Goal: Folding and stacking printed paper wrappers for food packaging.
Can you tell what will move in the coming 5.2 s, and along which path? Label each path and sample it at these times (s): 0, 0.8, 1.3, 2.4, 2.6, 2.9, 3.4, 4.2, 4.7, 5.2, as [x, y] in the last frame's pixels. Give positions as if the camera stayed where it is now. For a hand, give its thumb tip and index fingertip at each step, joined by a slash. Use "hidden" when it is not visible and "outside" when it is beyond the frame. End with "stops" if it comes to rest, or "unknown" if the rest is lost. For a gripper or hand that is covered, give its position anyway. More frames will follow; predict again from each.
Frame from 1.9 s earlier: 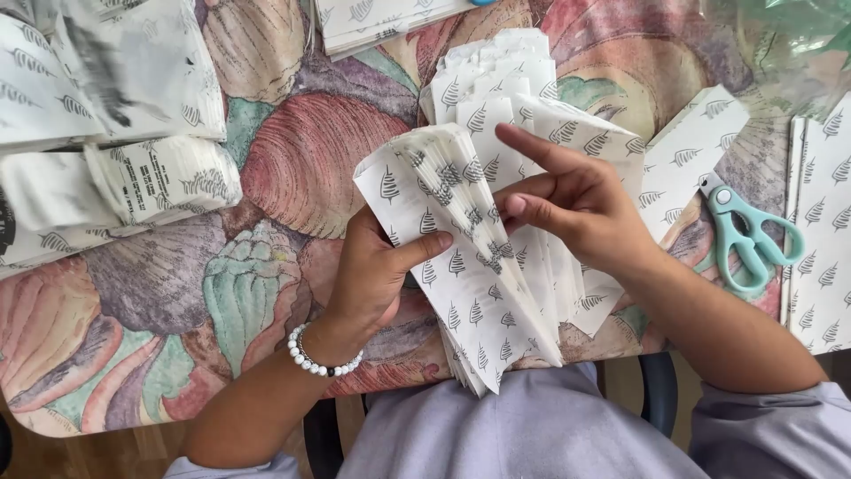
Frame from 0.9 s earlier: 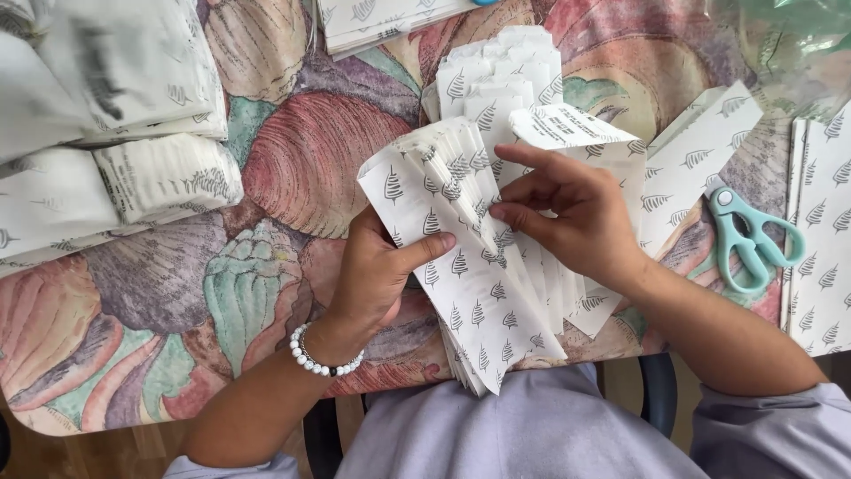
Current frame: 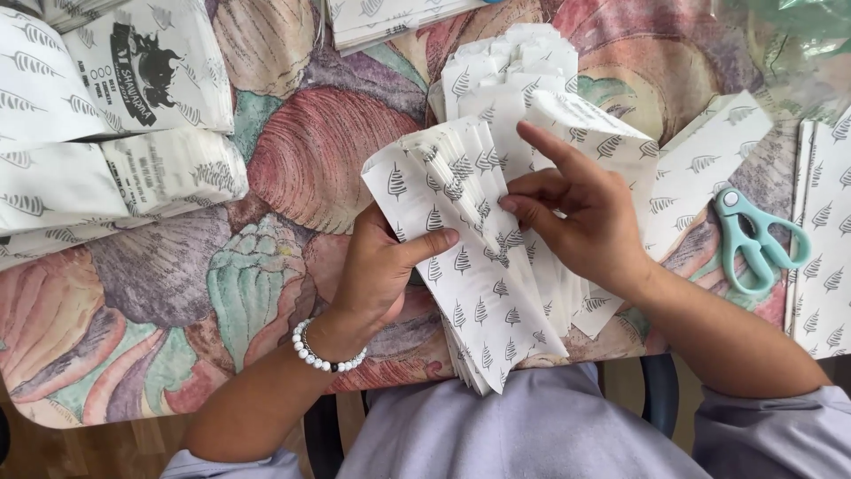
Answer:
right hand: [508, 207]/[526, 126] [505, 205]/[522, 129] [502, 225]/[505, 144] [506, 210]/[575, 111] [505, 219]/[534, 110] [500, 224]/[514, 133] [509, 193]/[562, 96] [529, 169]/[599, 89] [523, 182]/[567, 101] [525, 196]/[538, 122]

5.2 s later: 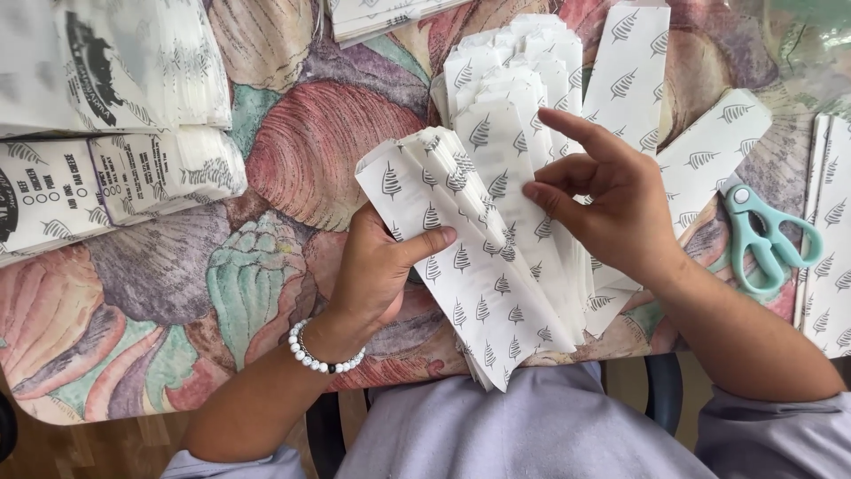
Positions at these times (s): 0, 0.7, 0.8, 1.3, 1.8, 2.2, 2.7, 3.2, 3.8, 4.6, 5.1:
left hand: [455, 233]/[438, 193] [456, 236]/[439, 201] [458, 234]/[442, 200] [462, 237]/[446, 196] [455, 234]/[440, 200] [457, 236]/[442, 203] [462, 239]/[451, 204] [457, 237]/[446, 202] [452, 230]/[440, 205] [455, 233]/[441, 209] [462, 239]/[451, 212]
right hand: [529, 193]/[542, 116] [530, 173]/[585, 97] [514, 219]/[560, 111] [510, 219]/[530, 129] [523, 181]/[598, 105] [518, 203]/[545, 106] [505, 229]/[523, 138] [524, 163]/[585, 95] [514, 201]/[531, 129] [517, 230]/[569, 124] [507, 222]/[521, 148]

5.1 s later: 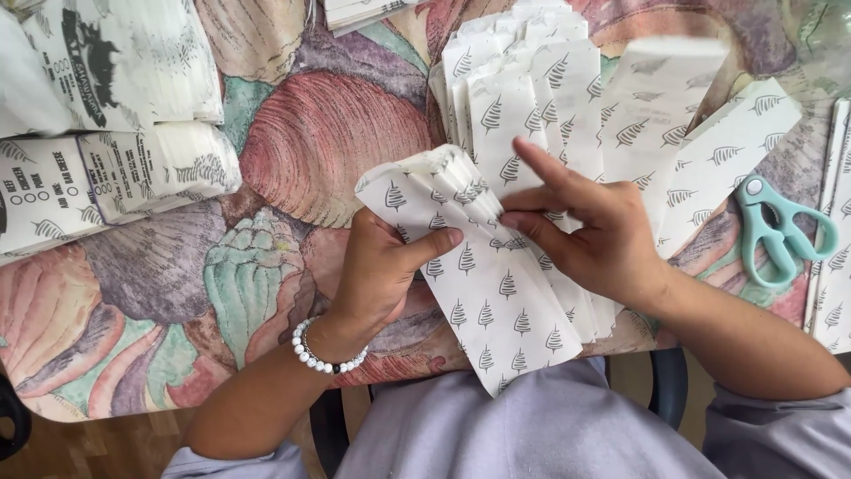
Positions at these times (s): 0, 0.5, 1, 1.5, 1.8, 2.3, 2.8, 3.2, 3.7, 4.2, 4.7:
fanned bunch of fern-print paper wrappers: [471, 265] [469, 265] [474, 265] [471, 265] [469, 264] [473, 263] [473, 267] [471, 265] [468, 271] [466, 272] [531, 266]
thick stack of fern-print paper wrappers: [528, 117] [528, 117] [528, 117] [528, 117] [528, 117] [528, 117] [528, 117] [528, 117] [528, 117] [528, 117] [546, 176]
single fern-print paper wrapper: [725, 154] [725, 154] [725, 154] [725, 154] [725, 154] [725, 154] [725, 154] [725, 154] [725, 154] [725, 154] [737, 131]
left hand: [463, 236]/[452, 209] [455, 227]/[442, 202] [464, 233]/[451, 199] [461, 232]/[448, 198] [457, 230]/[444, 201] [460, 233]/[448, 200] [461, 232]/[448, 203] [457, 230]/[448, 202] [456, 229]/[446, 207] [454, 223]/[440, 225] [542, 197]/[447, 125]
right hand: [510, 219]/[525, 142] [532, 177]/[562, 103] [513, 222]/[529, 138] [512, 216]/[532, 137] [547, 156]/[585, 88] [514, 219]/[533, 132] [507, 216]/[516, 144] [539, 155]/[588, 80] [528, 160]/[561, 104] [528, 178]/[538, 114] [609, 215]/[683, 148]

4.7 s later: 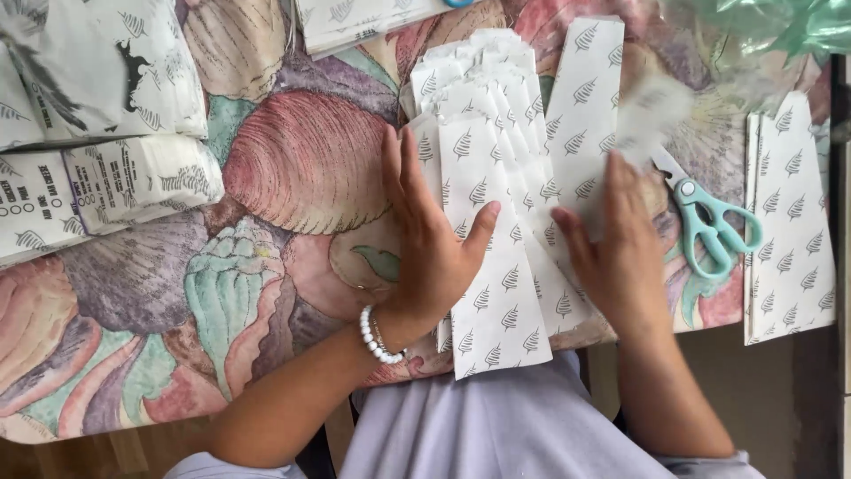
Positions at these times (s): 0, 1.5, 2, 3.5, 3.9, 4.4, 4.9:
thick stack of fern-print paper wrappers: [489, 173] [471, 221] [471, 87] [438, 90] [444, 93] [449, 100] [453, 74]
left hand: [496, 198]/[409, 136] [457, 221]/[348, 128] [480, 176]/[354, 38] [448, 156]/[393, 97] [464, 154]/[387, 74] [460, 142]/[384, 33] [477, 137]/[404, 37]
right hand: [559, 216]/[615, 155] [489, 190]/[526, 111] [511, 102]/[559, 32] [486, 143]/[500, 29] [518, 132]/[530, 152] [623, 26]/outside [573, 68]/outside

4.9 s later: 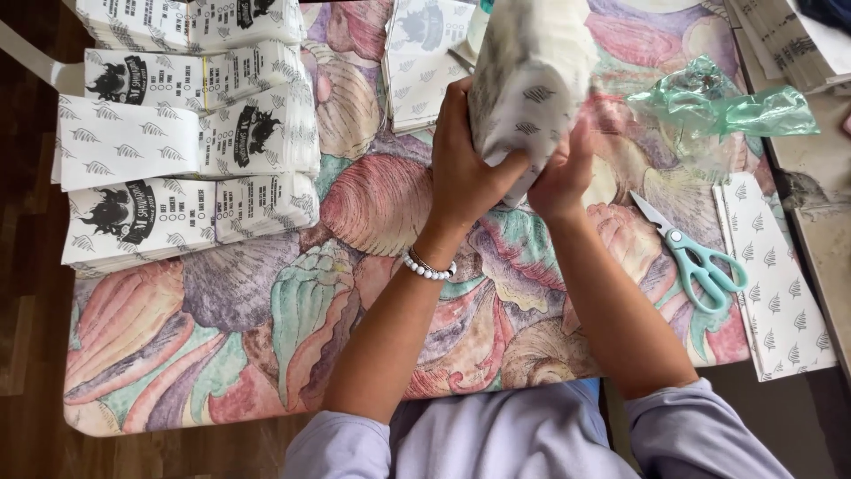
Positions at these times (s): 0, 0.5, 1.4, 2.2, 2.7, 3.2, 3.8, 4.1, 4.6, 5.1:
thick stack of fern-print paper wrappers: [529, 96] [527, 93] [515, 93] [522, 91] [523, 86] [514, 87] [518, 84] [528, 90] [523, 90] [532, 78]
green plastic bag: [711, 109] [711, 109] [711, 109] [711, 109] [711, 109] [708, 103] [705, 82] [716, 75] [736, 109] [723, 94]
red rubber band: hidden hidden hidden hidden hidden hidden hidden hidden [817, 116] [762, 60]
left hand: [530, 150]/[491, 95] [513, 156]/[499, 98] [515, 167]/[476, 114] [553, 152]/[483, 85] [549, 120]/[509, 111] [538, 122]/[518, 115] [538, 123]/[516, 96] [540, 131]/[519, 128] [540, 124]/[521, 124] [550, 124]/[511, 83]
right hand: [585, 118]/[521, 87] [586, 129]/[552, 77] [524, 161]/[519, 116] [536, 134]/[527, 90] [549, 136]/[522, 93] [722, 132]/[708, 133] [739, 112]/[716, 119] [721, 106]/[729, 100] [828, 94]/[847, 101] [808, 94]/[845, 13]

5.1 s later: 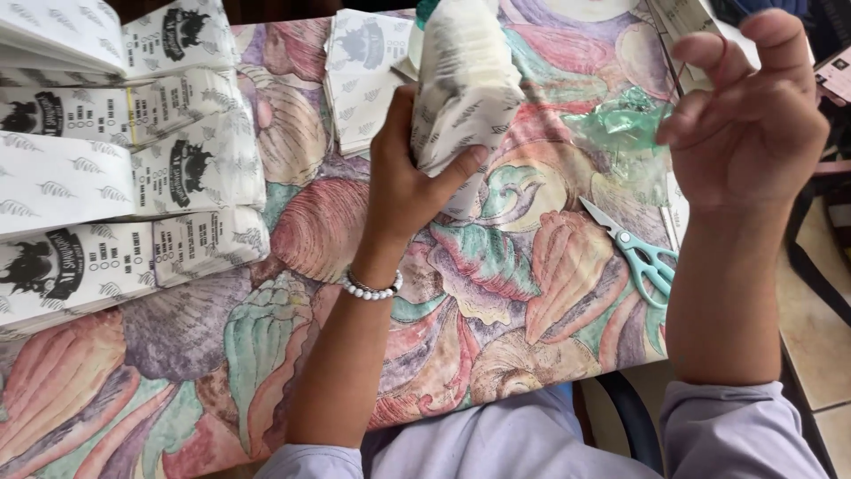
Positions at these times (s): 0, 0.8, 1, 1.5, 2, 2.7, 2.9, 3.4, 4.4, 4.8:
thick stack of fern-print paper wrappers: [463, 106] [454, 117] [458, 122] [451, 155] [470, 127] [483, 120] [482, 113] [490, 106] [504, 119] [511, 110]
red rubber band: [678, 77] [492, 47] [490, 47] [479, 76] [468, 105] [457, 139] [454, 143] [459, 153] [462, 161] [482, 163]
left hand: [485, 150]/[443, 111] [472, 146]/[416, 79] [445, 130]/[418, 45] [530, 49]/[437, 51] [459, 142]/[420, 143] [481, 156]/[465, 147] [475, 150]/[460, 133] [484, 150]/[450, 142] [488, 170]/[459, 167] [488, 166]/[460, 161]
right hand: [723, 108]/[744, 34] [484, 94]/[468, 33] [474, 92]/[452, 37] [476, 87]/[437, 33] [486, 168]/outside [474, 153]/outside [459, 154]/outside [484, 142]/[509, 11] [468, 133]/[485, 80] [483, 175]/[493, 76]

